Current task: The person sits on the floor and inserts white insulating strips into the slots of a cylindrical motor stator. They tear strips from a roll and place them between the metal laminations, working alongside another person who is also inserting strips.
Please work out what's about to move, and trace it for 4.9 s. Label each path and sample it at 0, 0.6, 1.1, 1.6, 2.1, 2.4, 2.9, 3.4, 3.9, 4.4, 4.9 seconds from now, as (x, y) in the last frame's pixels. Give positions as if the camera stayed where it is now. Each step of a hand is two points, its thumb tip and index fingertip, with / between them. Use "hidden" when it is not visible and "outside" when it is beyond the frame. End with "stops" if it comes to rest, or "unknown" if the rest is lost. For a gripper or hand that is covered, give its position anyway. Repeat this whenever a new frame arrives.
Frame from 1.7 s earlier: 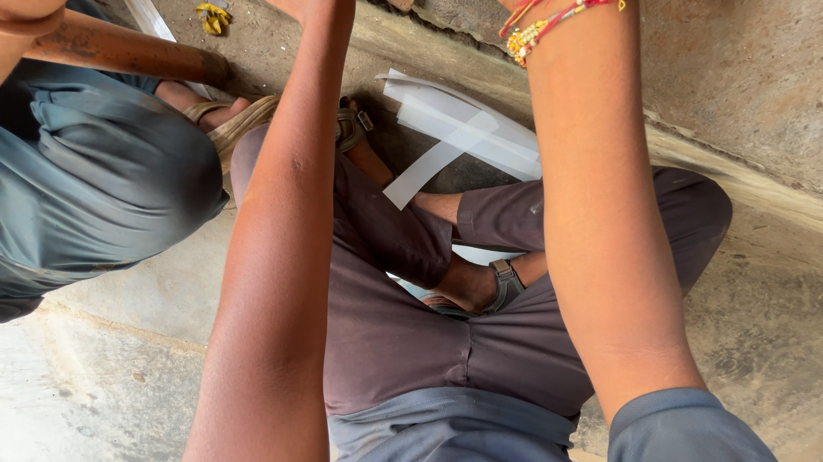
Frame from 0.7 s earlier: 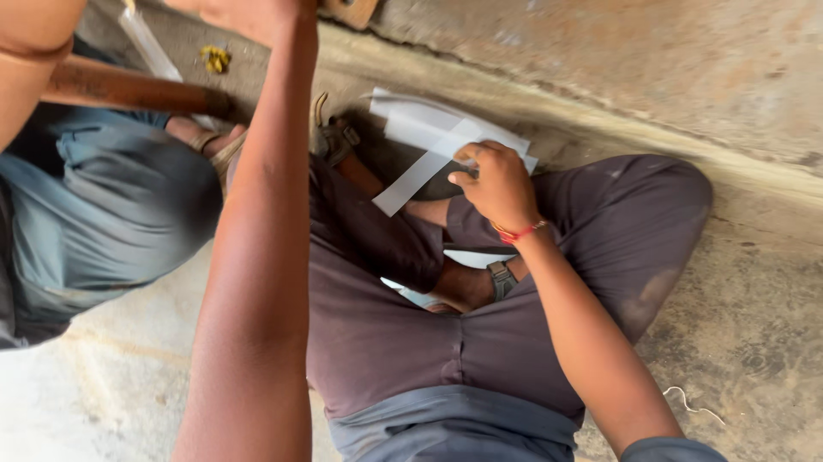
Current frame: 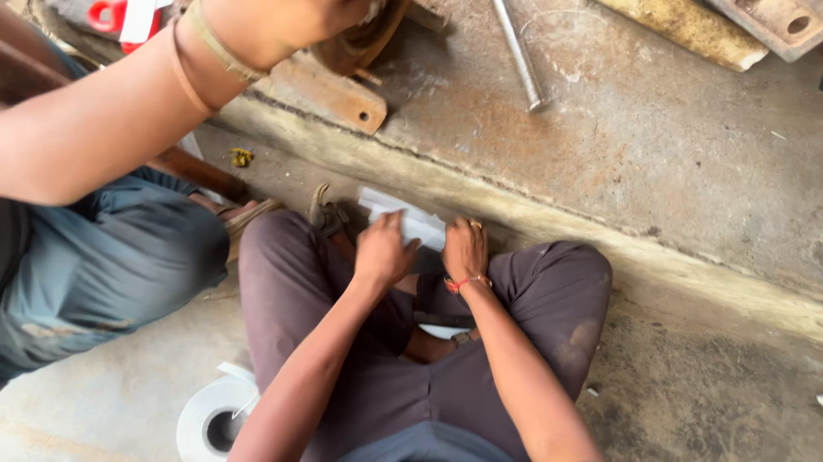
white insulating strip: (422, 225) (451, 231) (474, 221) (436, 221) (441, 212) (443, 208) (442, 210) (448, 206) (455, 203) (448, 201) (458, 196)
left hand: (409, 240)/(392, 211) (418, 239)/(420, 201) (413, 215)/(410, 214) (419, 217)/(414, 212) (425, 217)/(420, 220) (420, 214)/(420, 203) (420, 209)/(421, 200) (419, 206)/(422, 200) (417, 202)/(419, 198) (411, 204)/(412, 201) (411, 196)/(412, 192)
right hand: (454, 236)/(447, 229) (458, 234)/(451, 224) (513, 227)/(518, 201) (419, 243)/(423, 211) (421, 231)/(430, 203) (423, 221)/(432, 201) (427, 220)/(431, 206) (426, 213)/(433, 205) (419, 214)/(426, 203) (415, 212)/(419, 207) (397, 212)/(404, 201)

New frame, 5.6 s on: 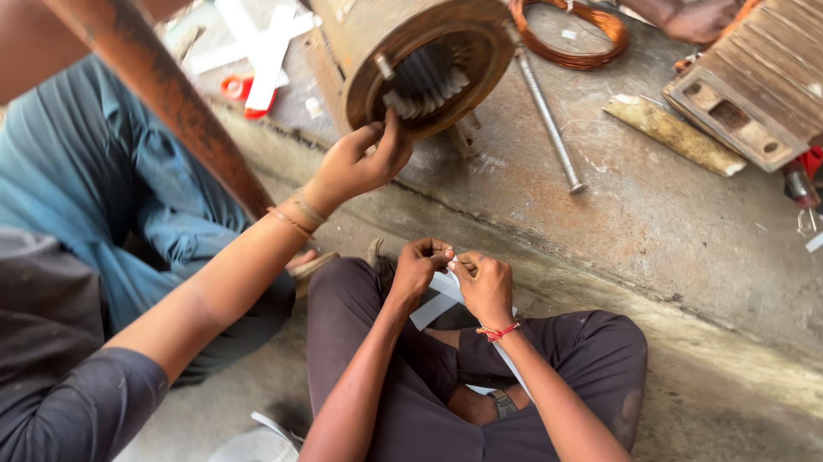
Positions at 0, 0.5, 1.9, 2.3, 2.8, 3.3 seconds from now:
white insulating strip: (496, 344) (521, 337) (521, 353) (524, 354) (500, 340) (515, 343)
right hand: (450, 262)/(457, 259) (453, 263)/(458, 254) (454, 266)/(457, 265) (457, 266)/(460, 262) (464, 269)/(466, 265) (470, 271)/(472, 266)

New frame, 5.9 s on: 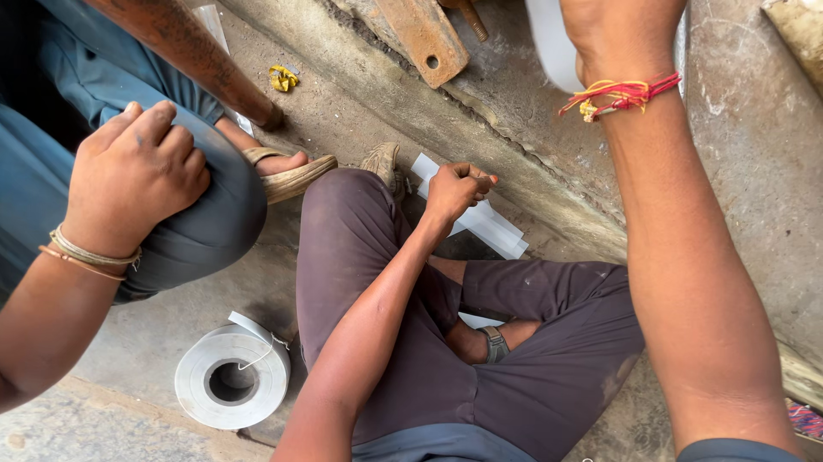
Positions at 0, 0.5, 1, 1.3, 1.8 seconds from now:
white insulating strip: (552, 45) (547, 51) (539, 61) (532, 69) (541, 87)
left hand: (495, 178)/(484, 189) (494, 170)/(487, 179) (517, 47)/(520, 50) outside outside

